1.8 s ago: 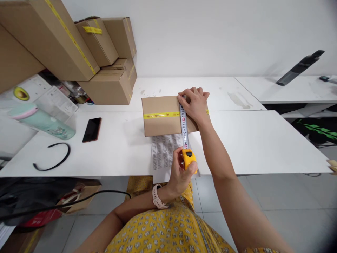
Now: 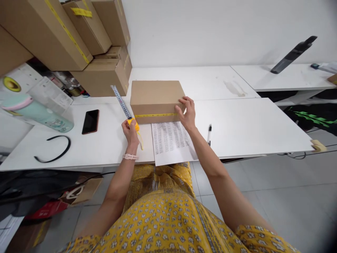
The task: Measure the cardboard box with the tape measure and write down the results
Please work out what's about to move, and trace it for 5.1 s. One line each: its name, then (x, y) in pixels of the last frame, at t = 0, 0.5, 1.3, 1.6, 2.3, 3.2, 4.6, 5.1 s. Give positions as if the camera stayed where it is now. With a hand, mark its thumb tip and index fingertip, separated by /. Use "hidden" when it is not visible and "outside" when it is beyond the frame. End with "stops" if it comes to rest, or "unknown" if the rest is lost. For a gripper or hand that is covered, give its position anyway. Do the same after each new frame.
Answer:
yellow tape measure: (133, 125) (146, 114) (158, 146) (158, 139) (149, 133) stops
black and clear pen: (209, 135) (209, 137) (198, 134) (191, 129) (204, 153) (195, 141) stops
left hand: (133, 119)/(128, 121) (153, 123)/(149, 109) (162, 154)/(163, 133) (162, 147)/(160, 126) (174, 161)/(178, 154) (176, 159)/(181, 151) stops
right hand: (178, 105)/(180, 101) (210, 129)/(216, 129) (190, 126)/(190, 129) (186, 132)/(186, 127) (200, 140)/(191, 142) (180, 140)/(184, 144) stops

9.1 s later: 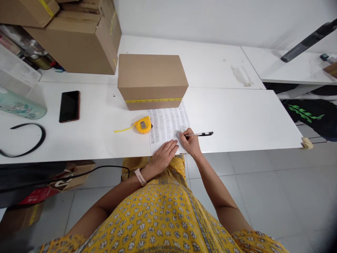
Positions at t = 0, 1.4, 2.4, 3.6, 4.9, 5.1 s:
yellow tape measure: (143, 125) (145, 126) (132, 61) hidden (122, 111) (150, 125)
left hand: (173, 153)/(178, 146) (149, 132)/(145, 119) (129, 50)/(130, 56) unknown
right hand: (180, 133)/(184, 138) (213, 128)/(209, 120) (175, 50)/(180, 69) (178, 67)/(183, 75) (183, 50)/(185, 60) (167, 43)/(168, 54)

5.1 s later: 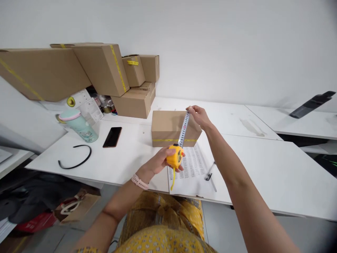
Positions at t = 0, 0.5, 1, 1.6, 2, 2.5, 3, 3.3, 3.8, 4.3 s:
cardboard box with yellow tape stripe: (174, 129) (174, 129) (174, 129) (174, 129) (174, 129) (174, 129) (174, 129) (180, 126) (183, 130) (182, 124)
yellow tape measure: (175, 156) (181, 136) (183, 136) (188, 138) (191, 138) (192, 139) (148, 143) (148, 130) (158, 134) (178, 157)
left hand: (177, 153)/(181, 152) (182, 125)/(185, 131) (183, 126)/(186, 131) (190, 127)/(189, 133) (196, 130)/(193, 135) (198, 131)/(194, 135) (152, 141)/(149, 137) (152, 130)/(152, 124) (163, 135)/(161, 127) (183, 157)/(180, 149)
right hand: (189, 107)/(189, 112) (185, 108)/(181, 109) (182, 109)/(179, 110) (181, 108)/(179, 110) (181, 111)/(179, 110) (181, 109)/(180, 109) (209, 121)/(202, 121) (203, 117)/(203, 116) (200, 116)/(199, 119) (197, 114)/(190, 105)

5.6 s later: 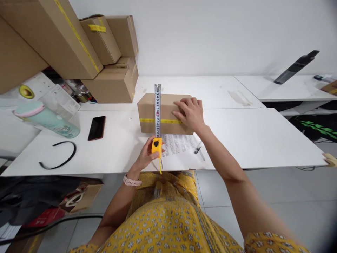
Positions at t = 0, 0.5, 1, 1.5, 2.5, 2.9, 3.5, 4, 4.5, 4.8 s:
yellow tape measure: (156, 147) (170, 174) (163, 160) (149, 147) stops
black and clear pen: (199, 147) (199, 147) (199, 147) (213, 143) (207, 142) (203, 140) stops
left hand: (160, 153)/(159, 138) (172, 186)/(175, 161) (168, 169)/(164, 146) (166, 158)/(168, 147) (187, 167)/(190, 161) stops
right hand: (173, 112)/(173, 104) (216, 126)/(205, 124) (204, 142)/(207, 142) (215, 144)/(212, 140) (190, 145)/(194, 149) stops

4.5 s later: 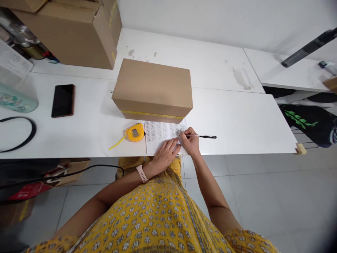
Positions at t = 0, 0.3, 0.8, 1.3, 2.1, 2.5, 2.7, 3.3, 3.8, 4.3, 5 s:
yellow tape measure: (135, 132) (135, 132) (135, 132) (135, 132) (135, 132) (135, 132) (135, 132) (135, 132) (138, 132) (149, 143) (99, 71)
black and clear pen: (199, 136) (199, 137) (200, 135) (200, 135) (200, 135) (200, 135) (200, 135) (201, 136) (197, 135) (196, 149) (196, 149)
left hand: (175, 151)/(179, 145) (175, 151)/(178, 145) (174, 151)/(178, 145) (175, 151)/(179, 145) (175, 151)/(179, 145) (175, 151)/(179, 145) (175, 151)/(179, 145) (175, 151)/(179, 146) (143, 138)/(139, 126) (150, 148)/(149, 132) (95, 58)/(99, 64)
right hand: (180, 132)/(186, 137) (181, 132)/(186, 136) (181, 131)/(186, 136) (181, 131)/(186, 136) (182, 132)/(187, 136) (182, 131)/(187, 136) (182, 131)/(187, 136) (184, 130)/(188, 135) (206, 129)/(200, 123) (163, 135)/(156, 143) (192, 76)/(194, 89)

